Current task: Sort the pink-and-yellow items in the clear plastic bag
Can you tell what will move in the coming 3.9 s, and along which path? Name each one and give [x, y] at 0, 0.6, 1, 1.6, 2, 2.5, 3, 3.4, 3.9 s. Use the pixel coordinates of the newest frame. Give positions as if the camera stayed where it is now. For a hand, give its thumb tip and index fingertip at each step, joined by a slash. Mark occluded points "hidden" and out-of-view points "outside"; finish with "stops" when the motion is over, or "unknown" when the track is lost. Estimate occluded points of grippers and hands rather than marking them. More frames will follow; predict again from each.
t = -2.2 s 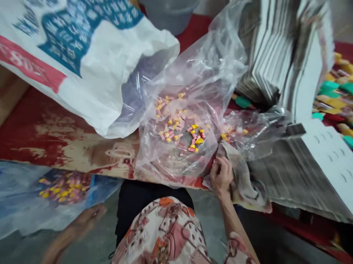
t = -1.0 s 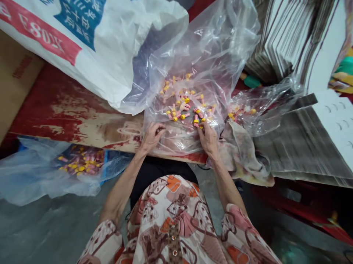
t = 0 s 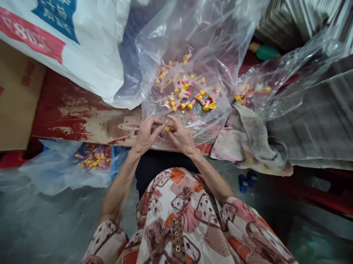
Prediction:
pink-and-yellow toy lipstick: hidden [194, 109] [172, 123] [164, 127] [169, 123] [169, 124] [163, 129] hidden hidden
left hand: [163, 126]/[161, 126] [167, 127]/[171, 126] [145, 135]/[146, 129] [134, 94]/[138, 91] [135, 98]/[135, 92] [146, 123]/[145, 121] [156, 125]/[155, 125] [164, 132]/[168, 133] [166, 134]/[171, 134]
right hand: [167, 131]/[165, 118] [192, 110]/[191, 107] [169, 126]/[171, 122] [165, 129]/[161, 128] [169, 124]/[166, 124] [168, 125]/[167, 124] [163, 130]/[162, 125] [189, 114]/[186, 110] [190, 112]/[192, 107]

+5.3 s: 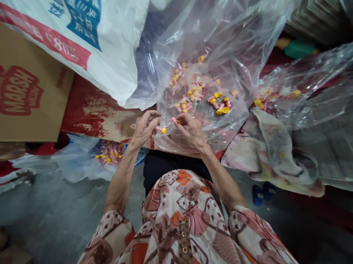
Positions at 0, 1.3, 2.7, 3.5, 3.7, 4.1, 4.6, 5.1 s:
pink-and-yellow toy lipstick: hidden hidden [180, 123] [173, 124] [172, 125] hidden hidden hidden
pink-and-yellow toy lipstick: hidden hidden hidden hidden hidden [211, 102] [186, 111] [179, 117]
left hand: [159, 119]/[159, 116] [174, 124]/[174, 123] [157, 90]/[155, 82] [165, 117]/[160, 115] [169, 119]/[165, 118] [171, 124]/[172, 124] [168, 126]/[172, 125] [154, 85]/[150, 82]
right hand: [173, 122]/[174, 122] [219, 110]/[214, 107] [181, 122]/[180, 123] [175, 126]/[176, 121] [173, 127]/[174, 120] [211, 107]/[207, 99] [187, 113]/[187, 114] [175, 119]/[176, 123]

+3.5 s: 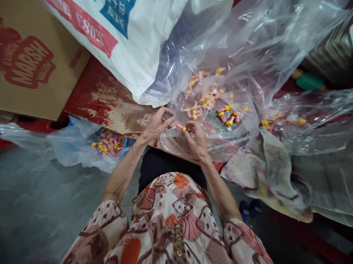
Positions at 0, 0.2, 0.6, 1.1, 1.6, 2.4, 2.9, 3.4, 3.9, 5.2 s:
pink-and-yellow toy lipstick: [181, 127] [181, 127] hidden hidden hidden [173, 128] hidden hidden hidden hidden
pink-and-yellow toy lipstick: hidden hidden [221, 113] [197, 117] [188, 121] [185, 119] hidden hidden hidden hidden
pink-and-yellow toy lipstick: hidden hidden hidden hidden hidden hidden hidden hidden [223, 116] [179, 126]
left hand: [176, 119]/[171, 115] [179, 121]/[175, 119] [179, 126]/[179, 126] [175, 127]/[180, 127] [169, 85]/[166, 81] [174, 115]/[172, 114] [177, 125]/[176, 125] [180, 125]/[180, 122] [169, 129]/[169, 127] [163, 111]/[163, 96]
right hand: [183, 129]/[185, 124] [182, 129]/[183, 123] [220, 118]/[218, 109] [198, 119]/[197, 119] [185, 122]/[184, 126] [192, 113]/[187, 121] [225, 118]/[218, 117] [227, 114]/[224, 109] [217, 115]/[219, 116] [181, 128]/[177, 127]

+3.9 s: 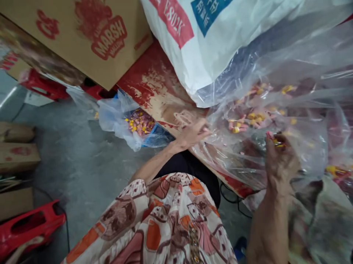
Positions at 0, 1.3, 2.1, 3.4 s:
pink-and-yellow toy lipstick: [273, 139] [215, 131] [216, 113] [219, 106]
left hand: [204, 131]/[205, 129] [203, 111]/[209, 95] [197, 122]/[206, 113] [198, 131]/[204, 126]
right hand: [265, 135]/[265, 136] [217, 134]/[212, 132] [217, 117]/[212, 111] [225, 101]/[222, 104]

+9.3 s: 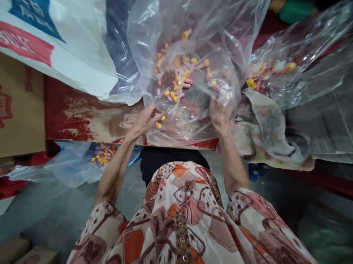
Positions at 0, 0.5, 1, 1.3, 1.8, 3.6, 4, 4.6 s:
pink-and-yellow toy lipstick: hidden [200, 93] [165, 109] [165, 108] [167, 110] hidden hidden hidden
left hand: [161, 115]/[161, 114] [168, 114]/[167, 114] [90, 153]/[96, 154] [107, 113]/[113, 110] [135, 75]/[128, 78] [161, 118]/[161, 118] [160, 121]/[163, 118] [140, 83]/[136, 83]
right hand: [212, 97]/[205, 91] [197, 96]/[198, 92] [163, 113]/[163, 112] [163, 112]/[163, 111] [163, 110]/[166, 114] unknown

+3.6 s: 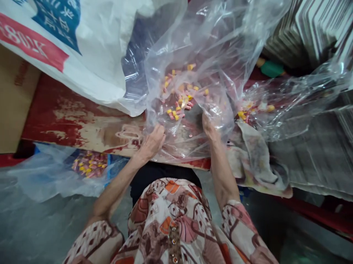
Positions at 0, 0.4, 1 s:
left hand: [161, 134]/[161, 135] [160, 137]/[163, 135] [146, 100]/[142, 99]

